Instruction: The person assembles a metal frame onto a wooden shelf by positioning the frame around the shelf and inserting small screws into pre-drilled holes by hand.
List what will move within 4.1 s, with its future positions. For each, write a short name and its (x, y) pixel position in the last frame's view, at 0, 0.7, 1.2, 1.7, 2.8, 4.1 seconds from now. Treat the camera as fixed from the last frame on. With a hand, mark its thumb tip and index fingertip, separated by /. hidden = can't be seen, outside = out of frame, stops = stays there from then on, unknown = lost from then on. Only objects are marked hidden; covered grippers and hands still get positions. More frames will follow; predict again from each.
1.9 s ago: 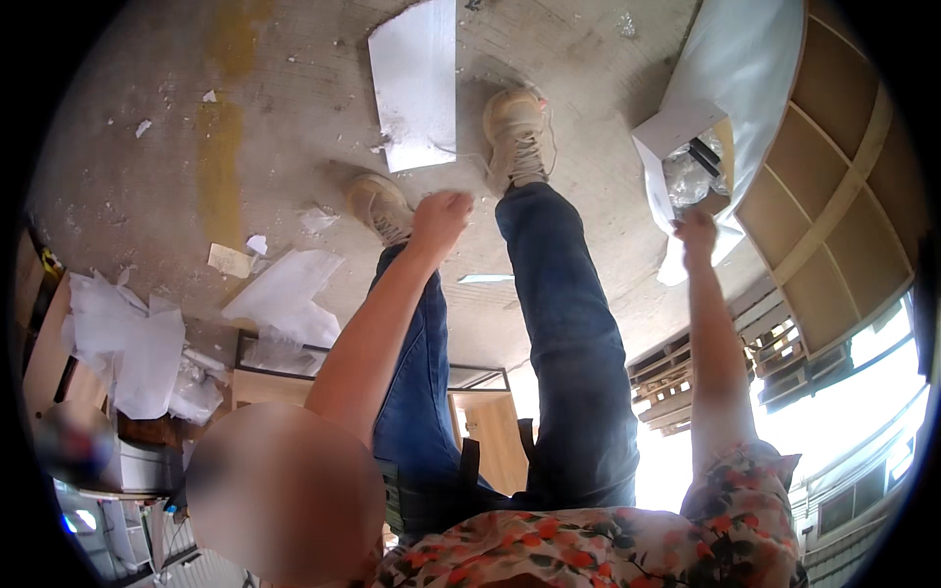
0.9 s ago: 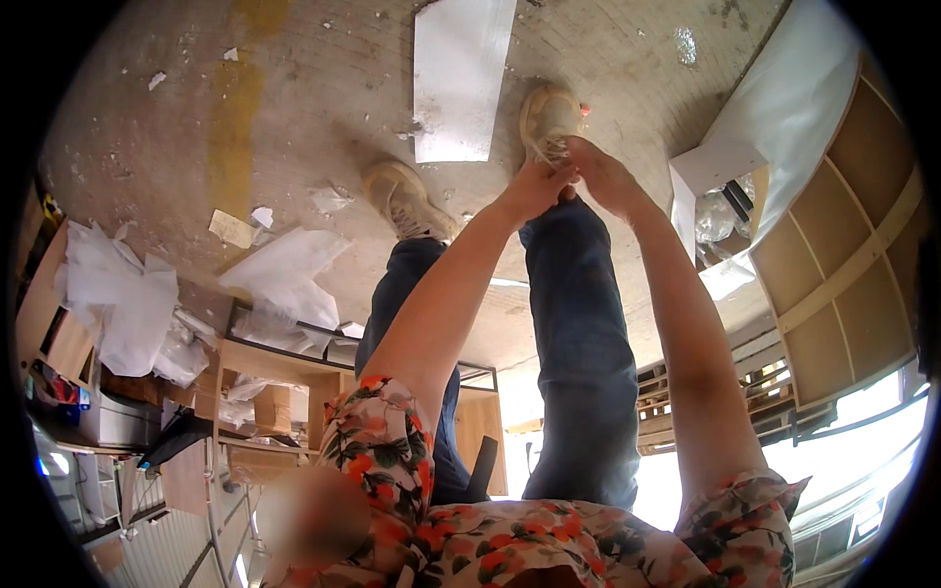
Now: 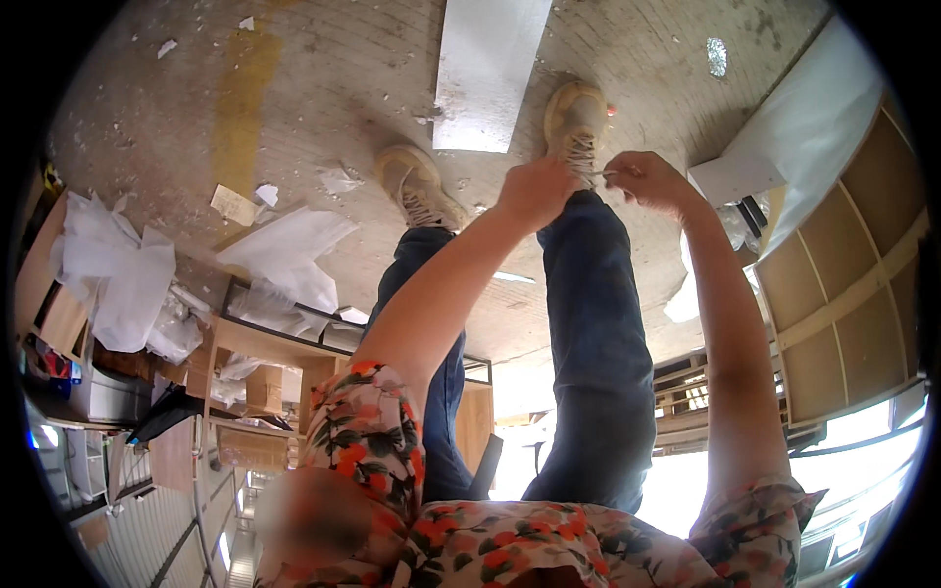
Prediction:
left hand: (572, 183)/(557, 176) (595, 181)/(588, 173) (586, 175)/(580, 172) (584, 183)/(583, 172) (573, 197)/(566, 192) (313, 343)/(302, 308)
right hand: (611, 176)/(610, 177) (609, 174)/(608, 185) (587, 182)/(579, 171) (592, 185)/(593, 182) (587, 190)/(588, 183) (481, 440)/(484, 430)

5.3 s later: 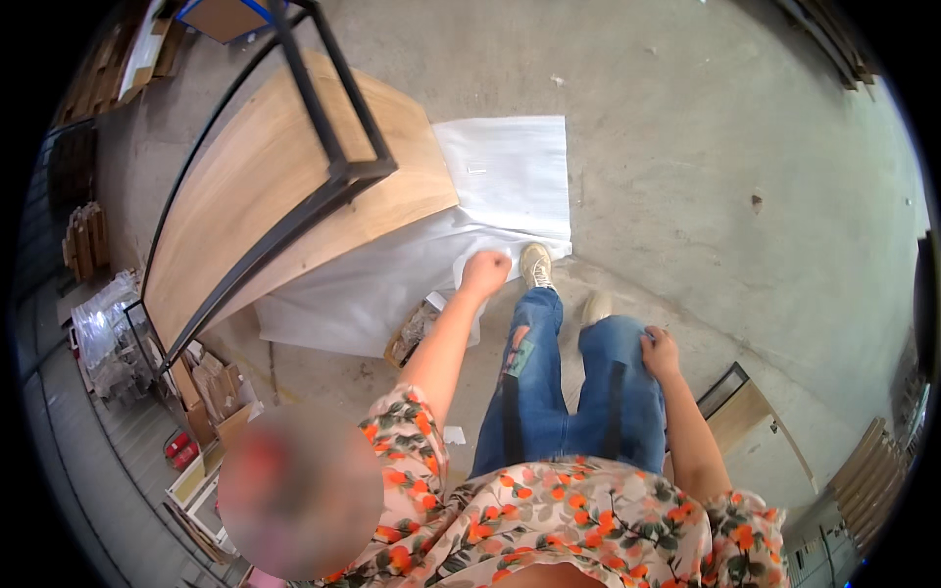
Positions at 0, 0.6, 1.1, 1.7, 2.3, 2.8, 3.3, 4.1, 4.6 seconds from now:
black rectangular metal end frame: (332, 91) (332, 91) (332, 91) (332, 91) (332, 91) (321, 158) (315, 175) (322, 162) (326, 159)
small silver hex key: (476, 171) (464, 185) (531, 214) (595, 276) (431, 230) (417, 256) (401, 253) (406, 241) (407, 244)
left hand: (509, 266)/(506, 268) (470, 200)/(468, 197) (548, 236)/(547, 238) (588, 325)/(591, 312) (347, 298)/(307, 276) (363, 264)/(352, 279) (349, 286)/(355, 304) (365, 265)/(358, 285) (358, 261)/(355, 285)
right hand: (639, 341)/(643, 333) (688, 321)/(689, 312) (669, 317)/(670, 307) (599, 287)/(579, 297) (438, 230)/(440, 239) (422, 249)/(425, 258) (413, 267)/(422, 269) (427, 266)/(436, 278) (432, 273)/(429, 266)

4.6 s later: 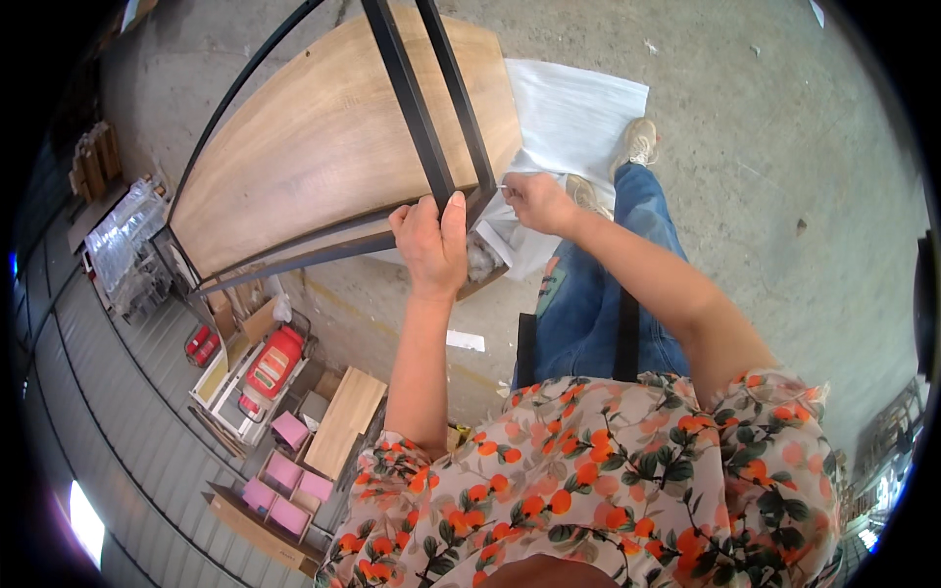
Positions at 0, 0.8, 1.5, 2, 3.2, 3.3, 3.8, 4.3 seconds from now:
black rectangular metal end frame: (428, 91) (435, 103) (439, 106) stops
small silver hex key: (503, 187) (504, 183) (503, 206) (510, 194) (514, 208) (519, 209) (520, 214) (516, 200)
right hand: (507, 202)/(505, 195) (516, 199)/(509, 186) (533, 222)/(507, 200) (531, 214)/(505, 191) (540, 237)/(507, 221) (545, 234)/(515, 225) (543, 242)/(511, 228) (519, 192)/(508, 186)

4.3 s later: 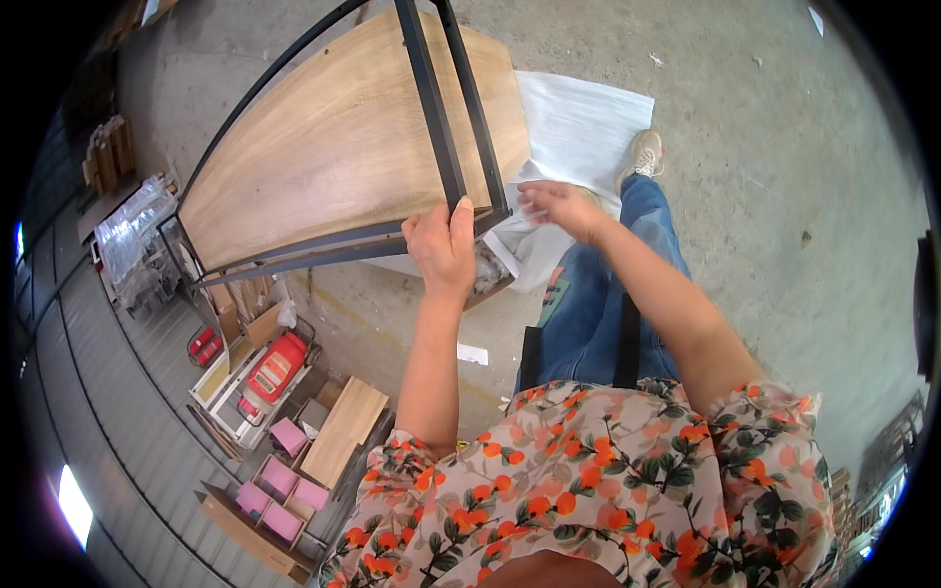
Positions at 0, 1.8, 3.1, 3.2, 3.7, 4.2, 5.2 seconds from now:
black rectangular metal end frame: (451, 100) (455, 111) (532, 111) (576, 117) (615, 238) (560, 339) (559, 378)
small silver hex key: (522, 204) (521, 209) (575, 237) hidden hidden hidden hidden
small dark screw: hidden hidden hidden hidden (673, 306) (587, 244) hidden
left hand: (464, 205)/(457, 227) (474, 211)/(467, 231) (541, 209)/(524, 222) (585, 228)/(567, 231) (617, 273)/(622, 279) (543, 377)/(552, 380) (557, 428)/(565, 428)
right hand: (525, 196)/(514, 191) (518, 207)/(523, 215) (577, 236)/(576, 231) (607, 249)/(606, 242) (690, 311)/(686, 309) (584, 251)/(592, 249) (557, 158)/(556, 154)

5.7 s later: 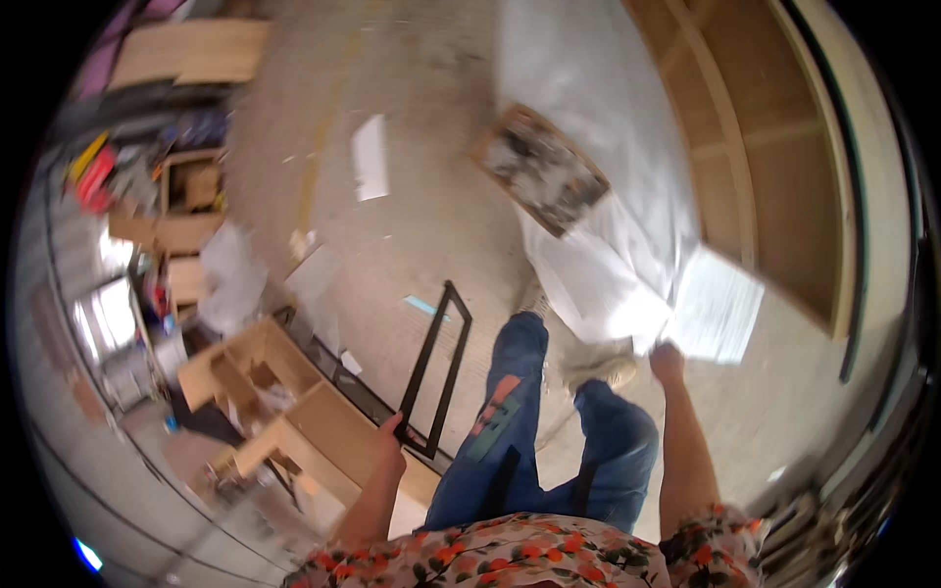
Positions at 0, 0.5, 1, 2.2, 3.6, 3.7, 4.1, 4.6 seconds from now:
black rectangular metal end frame: (435, 370) (354, 548) (285, 469) (104, 195) hidden hidden hidden hidden
left hand: (396, 415)/(401, 423) (392, 469)/(397, 471) (344, 418)/(346, 421) (221, 201)/(222, 203) outside outside outside unknown
right hand: (652, 350)/(655, 354) (708, 367)/(712, 376) (640, 417)/(651, 414) (424, 156)/(437, 156) unknown

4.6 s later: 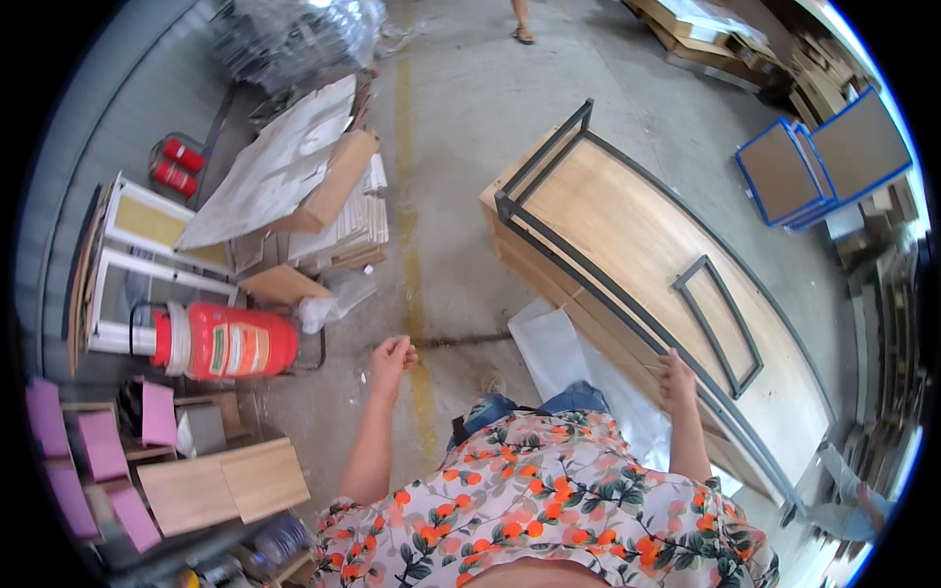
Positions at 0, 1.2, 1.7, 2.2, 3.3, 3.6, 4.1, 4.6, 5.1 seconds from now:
small silver hex key: hidden hidden hidden (471, 251) (543, 168) (557, 167) (530, 150) (524, 154) (528, 164)
left hand: (408, 340)/(411, 343) (594, 167)/(603, 160) (609, 203)/(628, 215) (600, 230)/(613, 251) (608, 215)/(600, 225) (602, 209)/(592, 211) (580, 191)/(568, 194) (560, 189)/(542, 192) (560, 186)/(528, 188)
right hand: (676, 349)/(665, 360) (525, 404)/(521, 403) (458, 358)/(457, 357) (483, 260)/(487, 265) (548, 167)/(549, 174) (553, 164)/(559, 171) (530, 151)/(538, 158) (519, 160)/(522, 166) (525, 162)/(532, 164)

